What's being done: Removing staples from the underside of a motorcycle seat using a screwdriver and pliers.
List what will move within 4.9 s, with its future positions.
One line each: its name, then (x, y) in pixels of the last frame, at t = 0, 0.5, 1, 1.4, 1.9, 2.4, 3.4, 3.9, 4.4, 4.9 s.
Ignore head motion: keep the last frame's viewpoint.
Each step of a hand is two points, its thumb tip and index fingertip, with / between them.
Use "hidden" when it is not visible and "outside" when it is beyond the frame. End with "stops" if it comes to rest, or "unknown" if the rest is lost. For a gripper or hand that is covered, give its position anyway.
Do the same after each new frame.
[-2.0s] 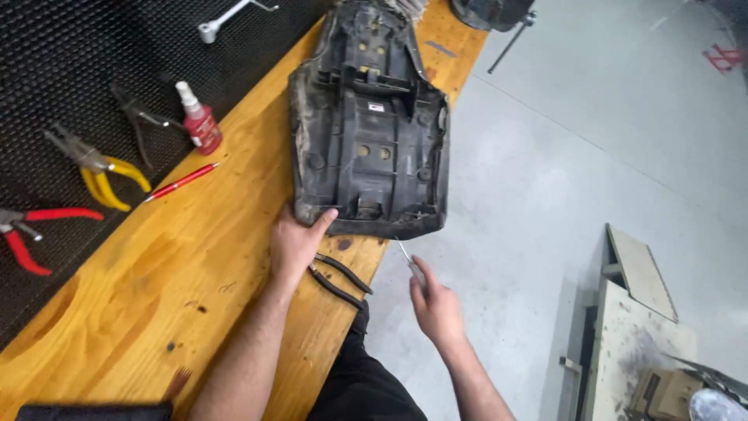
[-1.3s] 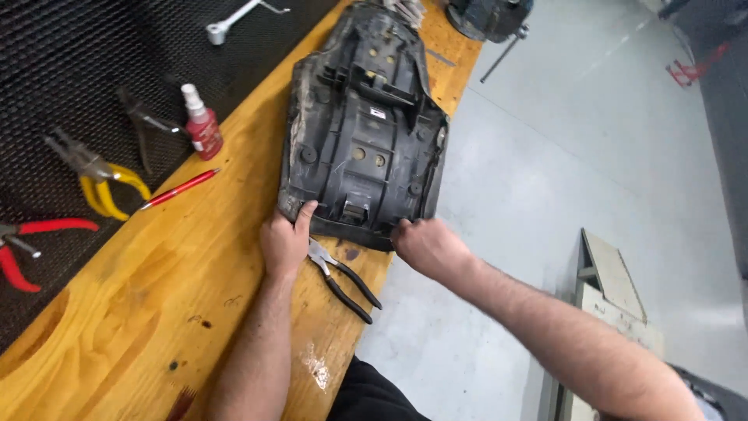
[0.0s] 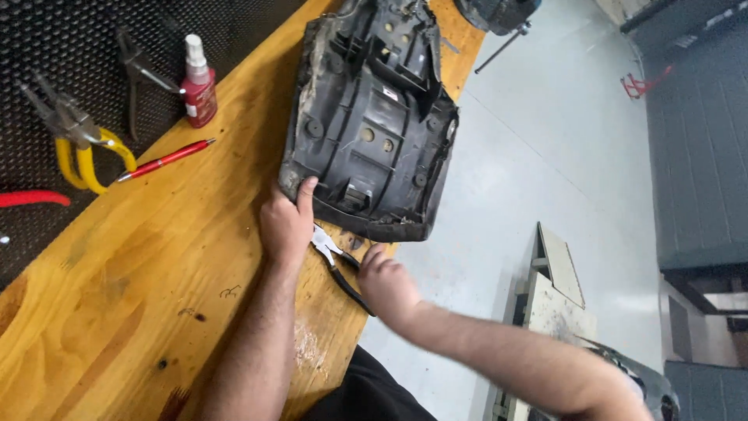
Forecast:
small screwdriver with clear handle and red cap: hidden (391, 257) (341, 268) (297, 277) (293, 283) stops
black-handled pliers: (337, 260) (337, 260) (337, 260) (337, 260) (345, 254) (404, 280) (406, 273) (400, 282) (416, 274) (417, 269)
left hand: (310, 179)/(288, 186) (325, 184)/(305, 198) (318, 185)/(300, 194) (326, 189)/(307, 208) (342, 209)/(316, 208) (337, 209)/(312, 206) (336, 202)/(313, 186) stops
right hand: (373, 272)/(379, 250) (390, 273)/(399, 264) (352, 291)/(350, 265) (298, 301)/(304, 271) (356, 277)/(368, 290) (406, 277)/(385, 288) (401, 257)/(405, 282) (394, 287)/(390, 304) (413, 272)/(398, 279) (414, 264)/(401, 277)

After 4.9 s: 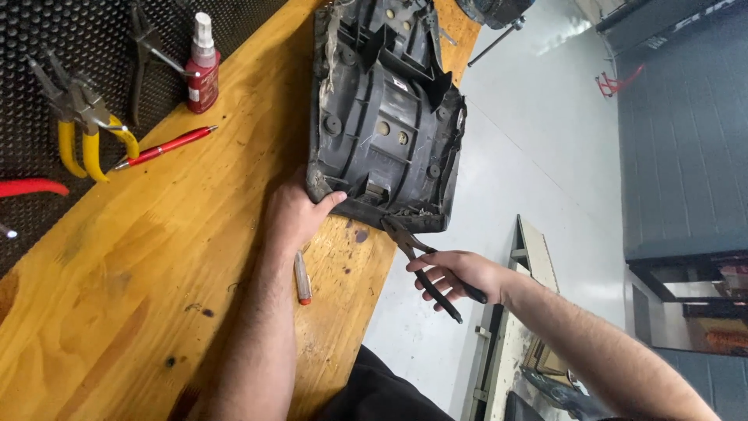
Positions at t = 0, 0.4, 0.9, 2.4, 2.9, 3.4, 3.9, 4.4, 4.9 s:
black motorcycle seat: (390, 105) (391, 107) (389, 108) (392, 105) (394, 105) (399, 103) (400, 105) (407, 106) (408, 109)
black-handled pliers: (425, 261) (421, 261) (403, 268) (396, 283) (246, 304) (162, 340) (196, 321) (230, 301) (230, 301)
left hand: (348, 195)/(320, 175) (347, 193)/(319, 176) (342, 194)/(314, 178) (342, 192)/(317, 196) (345, 190)/(309, 215) (347, 188)/(315, 211) (346, 190)/(321, 207) stops
right hand: (425, 256)/(410, 269) (417, 251)/(411, 271) (411, 263)/(415, 283) (401, 304)/(409, 313) (275, 332)/(284, 310) (178, 351)/(168, 346) (182, 342)/(150, 332) (458, 187)/(461, 179) (465, 163)/(460, 175)

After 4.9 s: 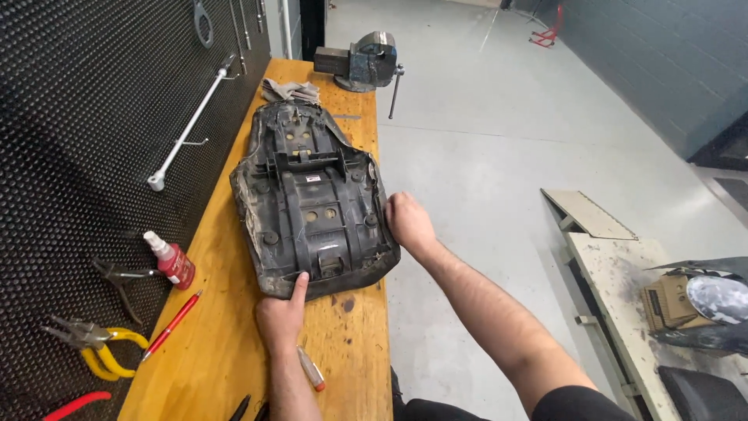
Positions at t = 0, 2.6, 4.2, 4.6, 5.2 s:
black motorcycle seat: (313, 195) (304, 169) (314, 129) (309, 137) (305, 169)
right hand: (386, 201)/(393, 211) (361, 152)/(360, 155) (369, 142)/(360, 143) (364, 153)/(359, 151) (371, 160)/(363, 159)

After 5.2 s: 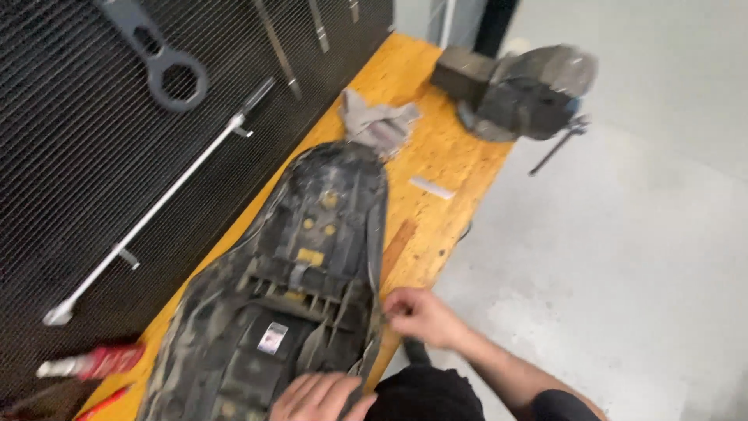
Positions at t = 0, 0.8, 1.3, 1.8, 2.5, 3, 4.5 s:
black motorcycle seat: (283, 313) (284, 312) (284, 310) (285, 303) (288, 300) (291, 298) (306, 256)
left hand: (372, 386)/(357, 382) (371, 304)/(366, 308) (369, 294)/(368, 296) (366, 280)/(365, 283) (371, 259)/(366, 275) (371, 259)/(366, 262) (379, 235)/(365, 232)
right hand: (396, 323)/(385, 315) (378, 285)/(373, 278) (372, 289)/(374, 285) (406, 245)/(400, 252) (396, 238)/(392, 233) (378, 252)/(374, 248) (385, 220)/(383, 222)

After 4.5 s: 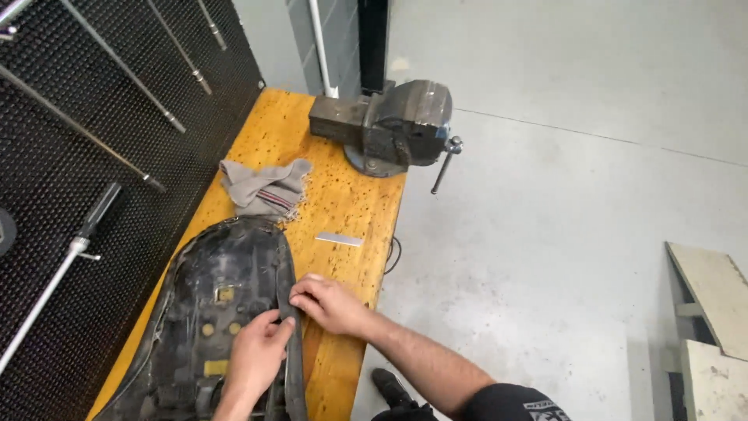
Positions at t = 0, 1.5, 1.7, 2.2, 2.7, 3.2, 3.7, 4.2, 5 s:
black motorcycle seat: (208, 374) (203, 413) (207, 410) (202, 415) (206, 407) (205, 416) (205, 413) (198, 420) outside
left hand: (291, 317)/(279, 314) (291, 274)/(287, 288) (288, 273)/(287, 285) (290, 279)/(288, 276) (287, 268)/(283, 275) (288, 276)/(295, 280) (293, 276)/(292, 270) (290, 273)/(292, 266) (296, 276)/(295, 268)
right hand: (292, 299)/(293, 300) (298, 268)/(291, 250) (295, 267)/(290, 250) (298, 265)/(285, 251) (299, 261)/(290, 249) (297, 259)/(291, 253) (303, 252)/(299, 251) (315, 239)/(311, 242) (295, 256)/(299, 258)

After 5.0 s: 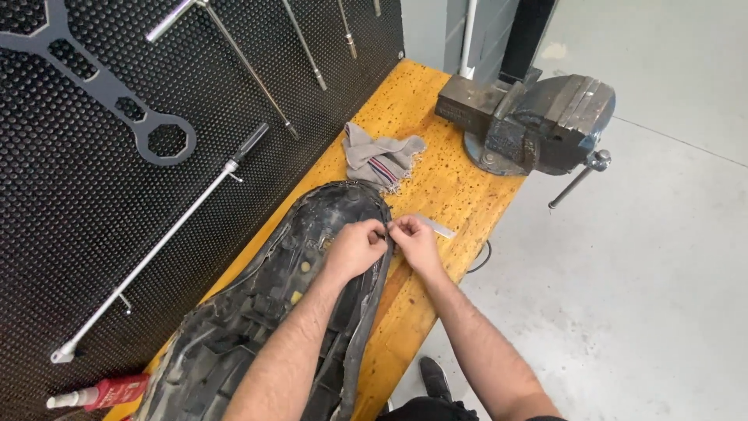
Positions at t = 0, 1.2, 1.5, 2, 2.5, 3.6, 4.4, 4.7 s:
right hand: (388, 226)/(391, 228) (397, 221)/(397, 226) (406, 220)/(404, 226) (390, 223)/(393, 220) (394, 219)/(393, 217) (387, 232)/(392, 236) (391, 235)/(395, 245) (396, 236)/(399, 241)

